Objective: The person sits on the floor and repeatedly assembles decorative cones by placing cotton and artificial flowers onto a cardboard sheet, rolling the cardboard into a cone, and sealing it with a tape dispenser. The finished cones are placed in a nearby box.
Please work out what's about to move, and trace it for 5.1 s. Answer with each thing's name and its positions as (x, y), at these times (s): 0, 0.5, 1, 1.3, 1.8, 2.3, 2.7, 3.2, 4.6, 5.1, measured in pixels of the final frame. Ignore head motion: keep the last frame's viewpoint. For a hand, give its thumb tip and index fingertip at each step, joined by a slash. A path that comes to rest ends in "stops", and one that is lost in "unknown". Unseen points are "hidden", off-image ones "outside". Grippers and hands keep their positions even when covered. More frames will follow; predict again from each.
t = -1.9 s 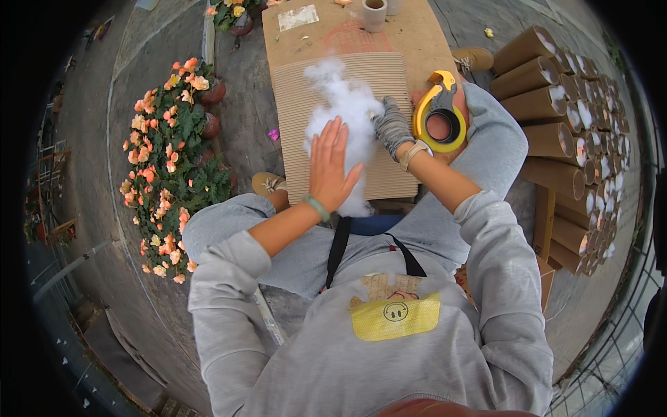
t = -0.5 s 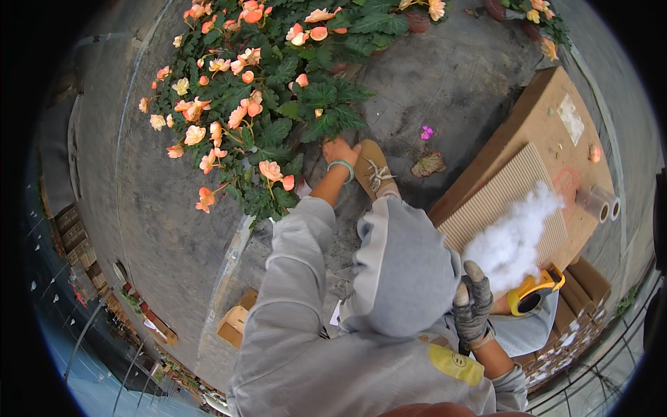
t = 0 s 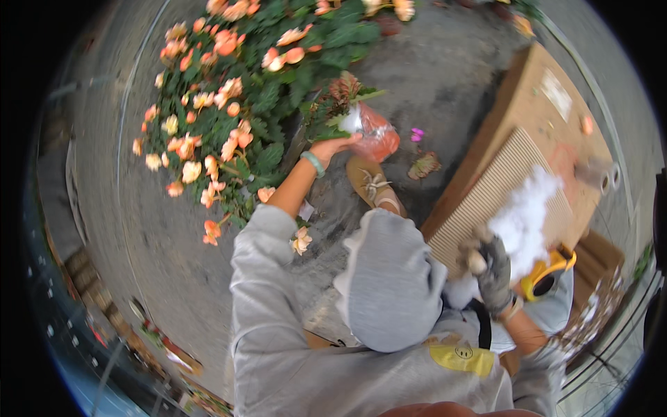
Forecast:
yellow tape dispenser: (545, 277) (545, 277) (545, 277) (545, 277) (545, 277) (555, 282) (503, 346) (544, 282) (551, 267) (551, 267)
corrugated cardboard sheet: (498, 208) (498, 208) (498, 208) (498, 208) (502, 209) (504, 210) (502, 204) (506, 202) (489, 223) (461, 229)
white cotton wad: (519, 224) (519, 224) (519, 224) (519, 224) (519, 224) (519, 224) (519, 224) (519, 224) (521, 235) (504, 221)
potted plant with yellow flower: (360, 125) (576, 281) (508, 253) (515, 252) (516, 249) (518, 249) (520, 243) (523, 240) (497, 261) hidden
left hand: (354, 137)/(350, 124) (543, 251)/(559, 245) (497, 302)/(528, 296) (504, 274)/(537, 265) (495, 273)/(532, 257) (502, 269)/(538, 241) (506, 265)/(540, 232) (511, 265)/(531, 232) (483, 279)/(505, 248) (512, 211)/(513, 193)
right hand: (473, 260)/(478, 226) (542, 302)/(592, 279) (500, 278)/(526, 262) (475, 287)/(490, 277) (520, 273)/(517, 268) (557, 285)/(556, 269) (512, 363)/(507, 333) (519, 291)/(535, 286) (489, 294)/(510, 263) (504, 265)/(520, 250)

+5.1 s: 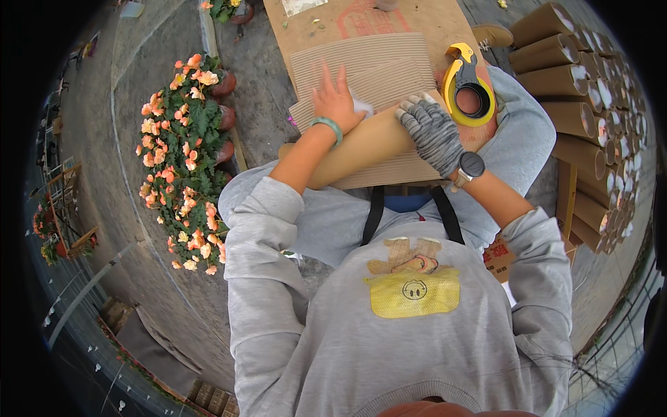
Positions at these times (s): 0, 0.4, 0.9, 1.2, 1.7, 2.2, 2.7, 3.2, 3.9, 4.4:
yellow tape dispenser: (467, 90) (467, 90) (467, 90) (467, 90) (466, 84) (439, 119) (430, 157) (463, 179) (476, 91) (463, 91)
corrugated cardboard sheet: (360, 144) (357, 131) (352, 116) (360, 134) (362, 99) (349, 124) (369, 90) (377, 114) (351, 106) (596, 233)
left hand: (361, 95)/(350, 84) (362, 99)/(356, 110) (313, 94)/(306, 102) (388, 125)/(379, 96) (383, 115)/(381, 76) (387, 122)/(380, 83) (384, 114)/(378, 66) (389, 129)/(379, 99) (347, 81)/(357, 76) (574, 164)/(566, 171)
right hand: (403, 133)/(400, 109) (385, 113)/(394, 91) (369, 68)/(377, 64) (387, 102)/(389, 88) (444, 108)/(458, 85) (453, 130)/(445, 119) (447, 154)/(420, 150) (466, 193)/(440, 183) (448, 117)/(463, 115) (566, 271)/(577, 260)

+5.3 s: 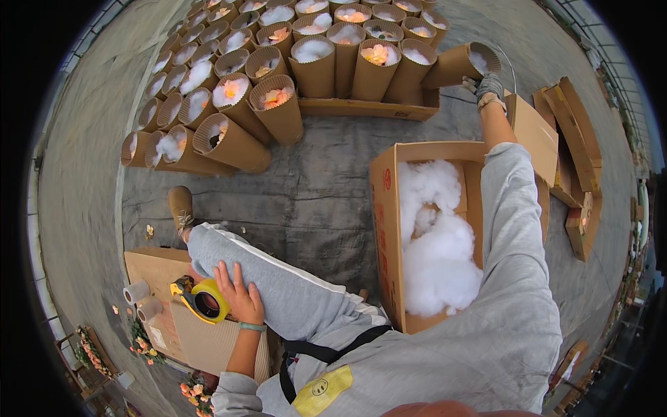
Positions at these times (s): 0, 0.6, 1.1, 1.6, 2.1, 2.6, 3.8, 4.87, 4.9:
corrugated cardboard sheet: (461, 65) (456, 58) (465, 62) (466, 85) (436, 66) hidden (450, 120) hidden hidden
white cotton wad: (438, 266) (438, 266) (438, 266) (438, 266) (438, 266) (438, 266) (483, 164) (227, 355) (226, 355)
right hand: (487, 72)/(475, 73) (484, 56)/(470, 59) (477, 65)/(490, 69) (484, 89)/(486, 95) (447, 62)/(453, 46) (421, 190)/(432, 170) (512, 160)/(510, 145) (250, 354)/(241, 364) (251, 353)/(239, 362)

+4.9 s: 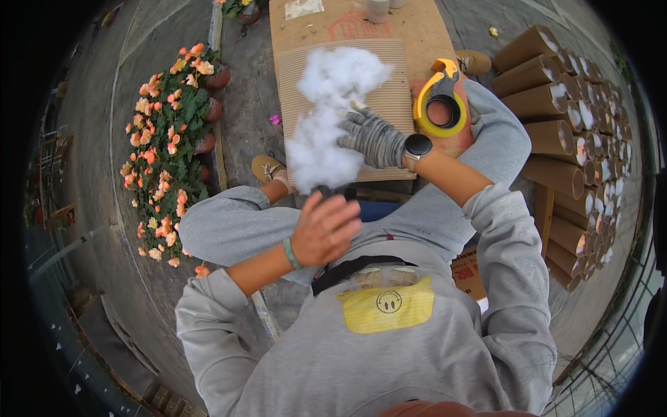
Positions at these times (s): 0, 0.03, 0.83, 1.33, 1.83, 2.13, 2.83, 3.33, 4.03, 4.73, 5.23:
white cotton wad: (333, 117) (332, 115) (338, 113) (336, 118) (346, 114) (345, 120) (322, 87) stops
potted plant with peach flowers: hidden hidden hidden hidden hidden hidden hidden hidden (216, 144) (275, 54) (358, 124)
small cotton tuft: hidden hidden (402, 170) (499, 318) hidden hidden hidden hidden hidden hidden hidden
left hand: (345, 235)/(357, 221) (341, 212)/(347, 190) (358, 144)/(356, 113) (303, 132)/(283, 117) (349, 95)/(337, 68) (355, 94)/(342, 67) (337, 68)/(329, 43) (214, 119)/(214, 117) (222, 147)/(219, 154) (271, 104)/(278, 80) (418, 166)/(422, 117)
right hand: (360, 155)/(335, 142) (362, 157)/(338, 139) (426, 178)/(421, 160) (460, 218)/(460, 209) (354, 129)/(354, 108) (359, 77)/(360, 64) (542, 270)/(545, 265) (245, 188)/(243, 181) (265, 214)/(272, 206) (305, 90)/(302, 52) (410, 139)/(398, 101)

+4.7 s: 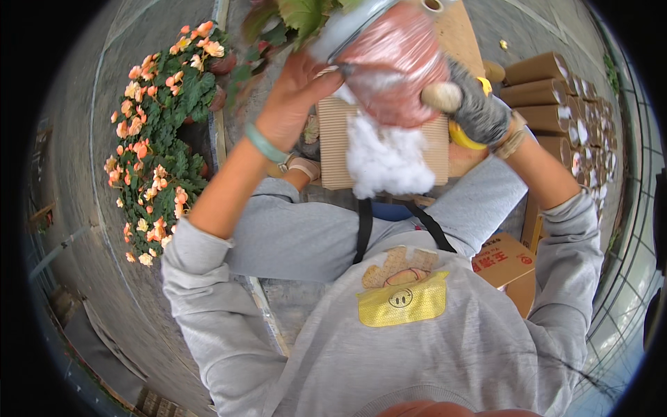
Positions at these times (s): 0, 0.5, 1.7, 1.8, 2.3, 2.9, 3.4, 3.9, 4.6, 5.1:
yellow tape dispenser: (467, 130) (467, 130) (474, 110) (476, 114) (481, 181) (483, 120) (482, 109) stops
corrugated cardboard sheet: (384, 146) (384, 146) (403, 96) (401, 96) (394, 92) (396, 93) (388, 113) (393, 121) (387, 144) (366, 119)
white cotton wad: (386, 154) (386, 154) (386, 154) (386, 154) (386, 154) (386, 154) (405, 109) (387, 113) (377, 97) hidden
potted plant with peach flowers: (365, 47) (401, 129) (412, 110) (411, 109) (409, 104) (412, 109) (387, 114) (409, 143) (429, 126) hidden
left hand: (346, 101)/(345, 73) (453, 174)/(468, 133) (416, 138)/(436, 109) (418, 137)/(433, 103) (421, 129)/(417, 77) (417, 128)/(413, 103) (383, 179)/(414, 161) (399, 182)/(401, 134) (393, 132)/(379, 127) (329, 89)/(311, 97)
right hand: (427, 105)/(394, 53) (441, 146)/(438, 111) (446, 120)/(464, 109) (457, 122)/(467, 114) (491, 182)/(467, 175) (452, 147)/(471, 129) (431, 149)/(419, 113) (431, 200)/(437, 166) (413, 154)/(427, 125) (397, 83)/(403, 85)

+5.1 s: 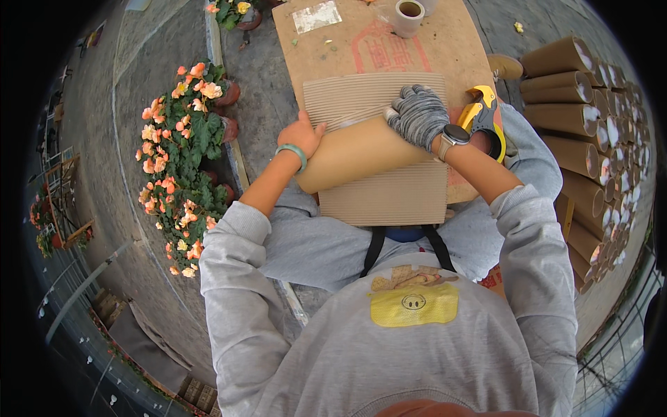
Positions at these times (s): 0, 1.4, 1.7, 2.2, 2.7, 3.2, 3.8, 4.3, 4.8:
yellow tape dispenser: (483, 127) (445, 163) (451, 221) (468, 150) (443, 202) (486, 141) (496, 150) stops
corrugated cardboard sheet: (363, 151) (353, 157) (365, 142) (391, 211) (376, 143) (362, 148) (583, 275) (563, 222) (562, 186)
white cotton wad: hidden hidden hidden hidden hidden hidden (565, 324) (574, 239) (578, 196)
left hand: (324, 120)/(310, 128) (394, 158)/(390, 117) (390, 154)/(383, 110) (401, 222)/(429, 180) (398, 155)/(404, 101) (355, 112)/(370, 107) (573, 270)/(574, 250) (486, 199)/(515, 195) (466, 207)/(493, 190)
right hand: (389, 109)/(399, 105) (465, 164)/(454, 152) (455, 243)/(449, 223) (501, 114)/(455, 114) (439, 215)/(436, 203) (456, 180)/(468, 162) (556, 312)/(558, 306) (562, 249)/(568, 243) (572, 203)/(568, 203)

